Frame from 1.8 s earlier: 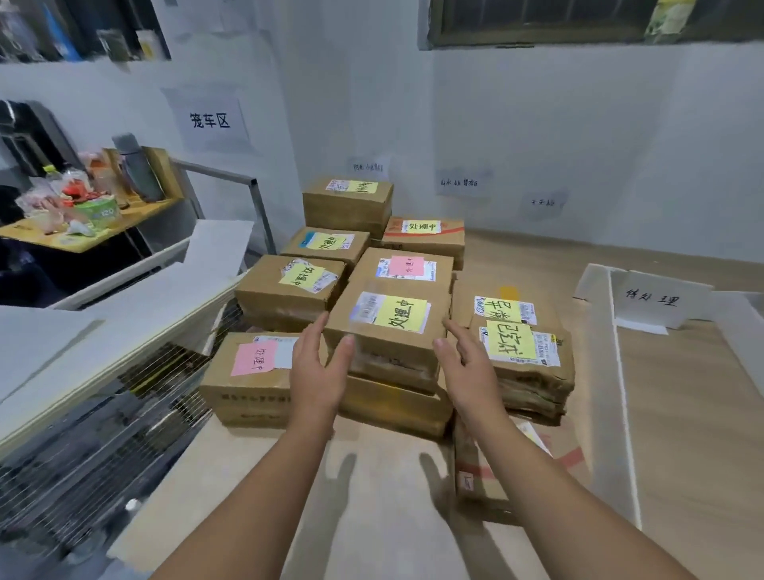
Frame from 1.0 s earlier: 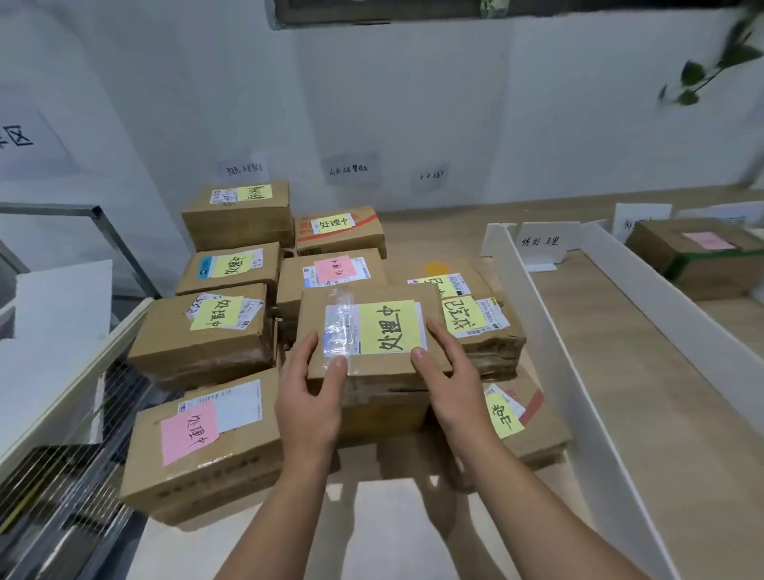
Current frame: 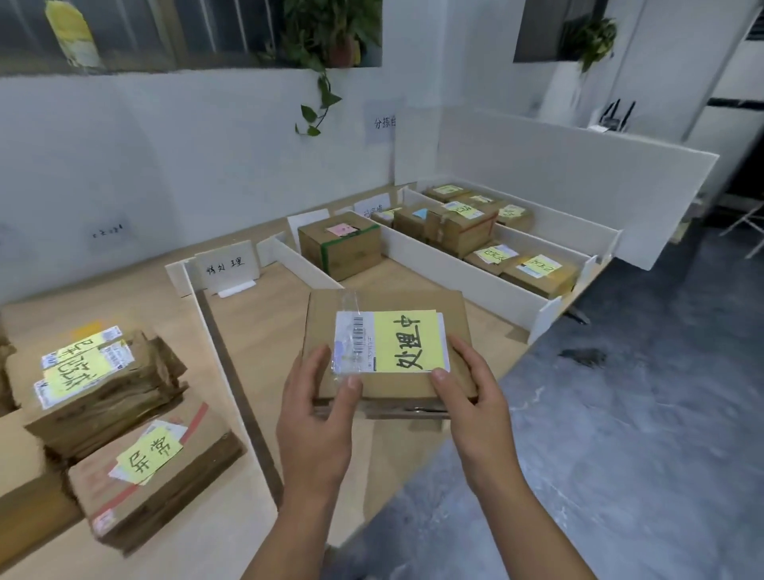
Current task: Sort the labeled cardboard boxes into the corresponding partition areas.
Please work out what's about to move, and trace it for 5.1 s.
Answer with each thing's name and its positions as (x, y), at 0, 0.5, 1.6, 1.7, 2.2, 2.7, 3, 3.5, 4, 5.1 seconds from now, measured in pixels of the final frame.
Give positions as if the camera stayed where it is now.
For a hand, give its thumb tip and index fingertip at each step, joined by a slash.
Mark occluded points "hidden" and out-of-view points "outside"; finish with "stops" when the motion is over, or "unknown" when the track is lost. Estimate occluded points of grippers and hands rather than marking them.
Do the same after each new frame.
clear-taped cardboard box with yellow 处理中 note: (388, 350) (432, 284) (401, 255) (395, 257) (371, 271) stops
left hand: (353, 375)/(329, 345) (408, 299)/(390, 271) (396, 256)/(377, 250) (391, 257)/(372, 252) (372, 264)/(353, 264) (372, 258)/(352, 257) (372, 249)/(348, 240) (306, 330)/(262, 322) (165, 492)/(83, 509) (117, 506)/(85, 500)
right hand: (434, 368)/(448, 334) (468, 295)/(477, 270) (426, 246)/(424, 232) (418, 247)/(415, 233) (392, 256)/(388, 247) (392, 247)/(388, 240) (390, 237)/(385, 227) (345, 295)/(337, 276) (215, 389)/(198, 369) (189, 435)/(193, 417)

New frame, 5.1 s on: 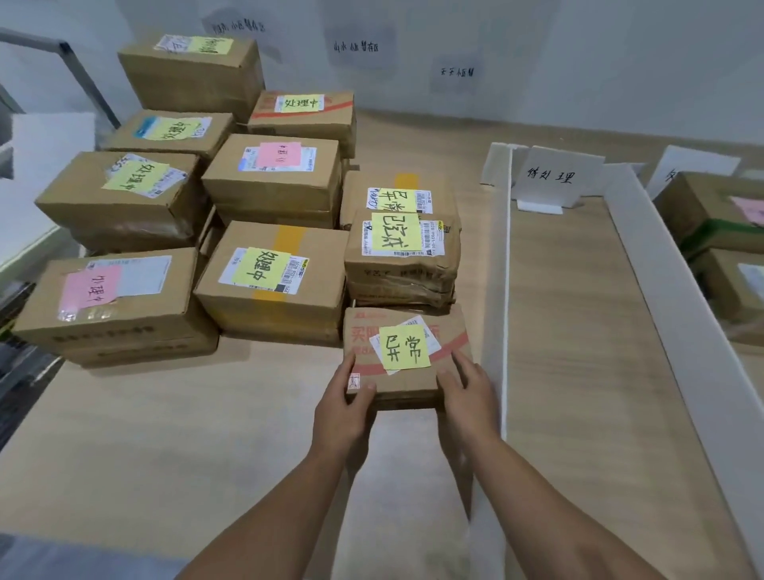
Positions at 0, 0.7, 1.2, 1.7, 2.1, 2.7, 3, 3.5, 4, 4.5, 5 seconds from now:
red-printed cardboard box with yellow 异常 note: (406, 355) (397, 375) (529, 455) outside outside outside outside outside outside outside outside
left hand: (367, 379)/(349, 350) (333, 449)/(304, 398) outside/(450, 543) outside outside outside outside outside outside outside outside
right hand: (446, 365)/(454, 344) (433, 456)/(464, 413) outside outside outside outside outside outside outside outside outside

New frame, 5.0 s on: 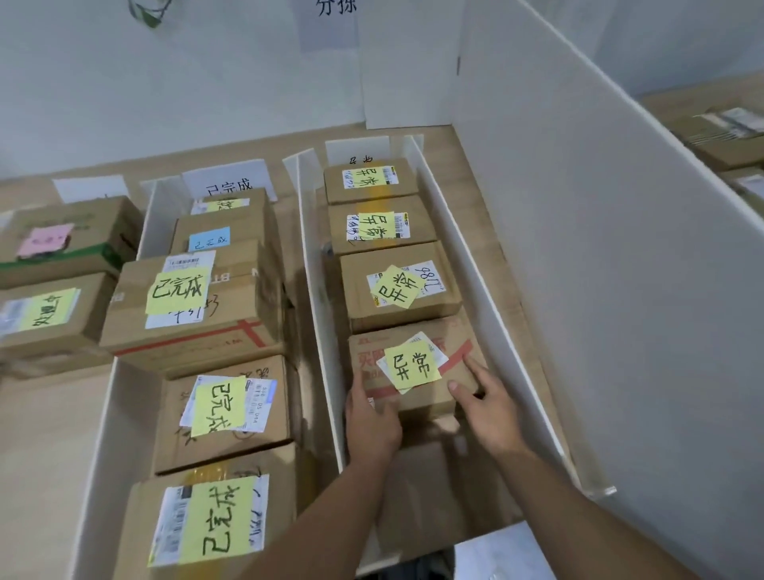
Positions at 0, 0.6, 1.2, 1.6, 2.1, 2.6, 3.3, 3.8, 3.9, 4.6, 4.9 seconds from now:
left hand: (387, 397)/(361, 363) (396, 387)/(364, 353) (170, 475)/(91, 449) outside unknown
right hand: (452, 383)/(466, 354) (456, 360)/(460, 338) (283, 408)/(281, 367) outside outside outside outside outside outside outside outside

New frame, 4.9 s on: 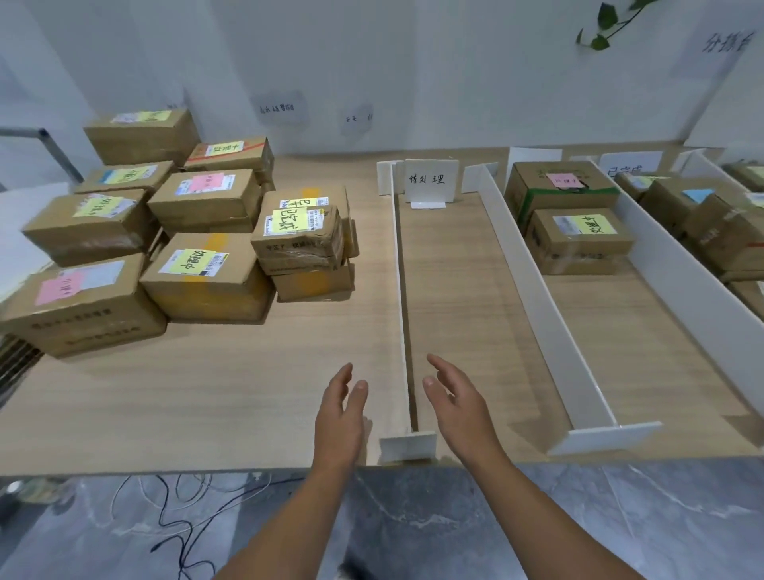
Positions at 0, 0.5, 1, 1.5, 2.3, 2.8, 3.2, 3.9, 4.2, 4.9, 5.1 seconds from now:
small worn cardboard box with yellow 已完成 note: (298, 236) (298, 236) (299, 236) (306, 241) (325, 223) (474, 274) (726, 398) outside outside outside outside
left hand: (360, 380)/(352, 360) (250, 270)/(241, 251) (242, 231)/(236, 217) (269, 226)/(267, 214) (283, 219)/(275, 188) (429, 275)/(423, 226) (663, 398)/(688, 340) outside outside outside outside
right hand: (427, 377)/(426, 353) (316, 281)/(316, 261) (304, 233)/(311, 219) (309, 219)/(316, 210) (325, 214)/(345, 193) (489, 282)/(523, 255) outside outside outside outside outside

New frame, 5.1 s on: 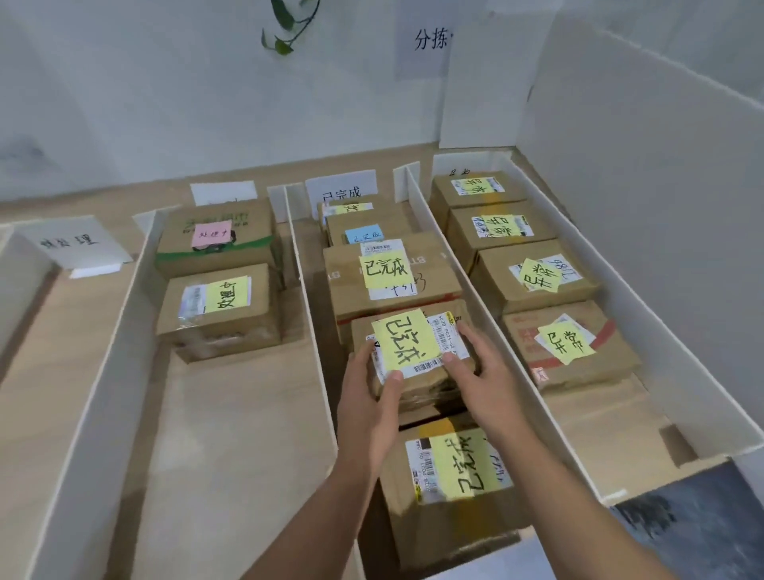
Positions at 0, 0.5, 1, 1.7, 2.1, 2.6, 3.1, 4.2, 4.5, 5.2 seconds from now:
left hand: (398, 369)/(376, 334) (396, 366)/(374, 334) (247, 425)/(214, 379) outside outside outside outside outside outside unknown
right hand: (444, 352)/(455, 319) (440, 350)/(449, 318) (348, 375)/(357, 332) outside outside outside outside outside outside unknown

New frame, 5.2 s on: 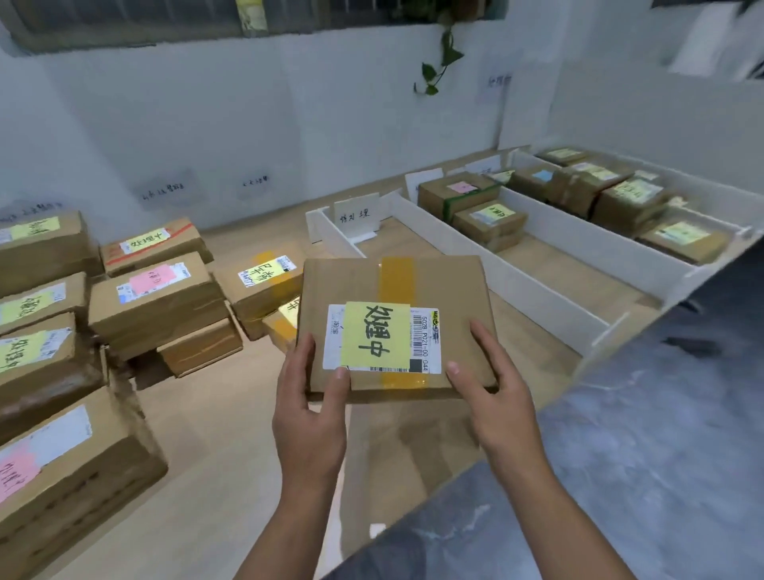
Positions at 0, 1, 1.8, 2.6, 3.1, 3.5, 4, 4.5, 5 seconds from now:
yellow-taped cardboard box with yellow 处理中 note: (396, 326) (760, 254) (691, 181) (572, 215) (535, 230) (539, 226) (546, 231) (546, 231) hidden
left hand: (340, 366)/(307, 334) (716, 264)/(701, 233) (661, 193)/(646, 173) (569, 224)/(544, 220) (528, 240)/(507, 238) (529, 238)/(507, 236) (573, 227)/(548, 223) (558, 276)/(534, 273) (450, 418)/(406, 429)
right hand: (451, 362)/(472, 318) outside (739, 190)/(755, 165) (599, 213)/(592, 198) (559, 228)/(554, 214) (559, 226)/(553, 212) (588, 209)/(575, 200) (554, 243)/(534, 232) (446, 325)/(427, 309)

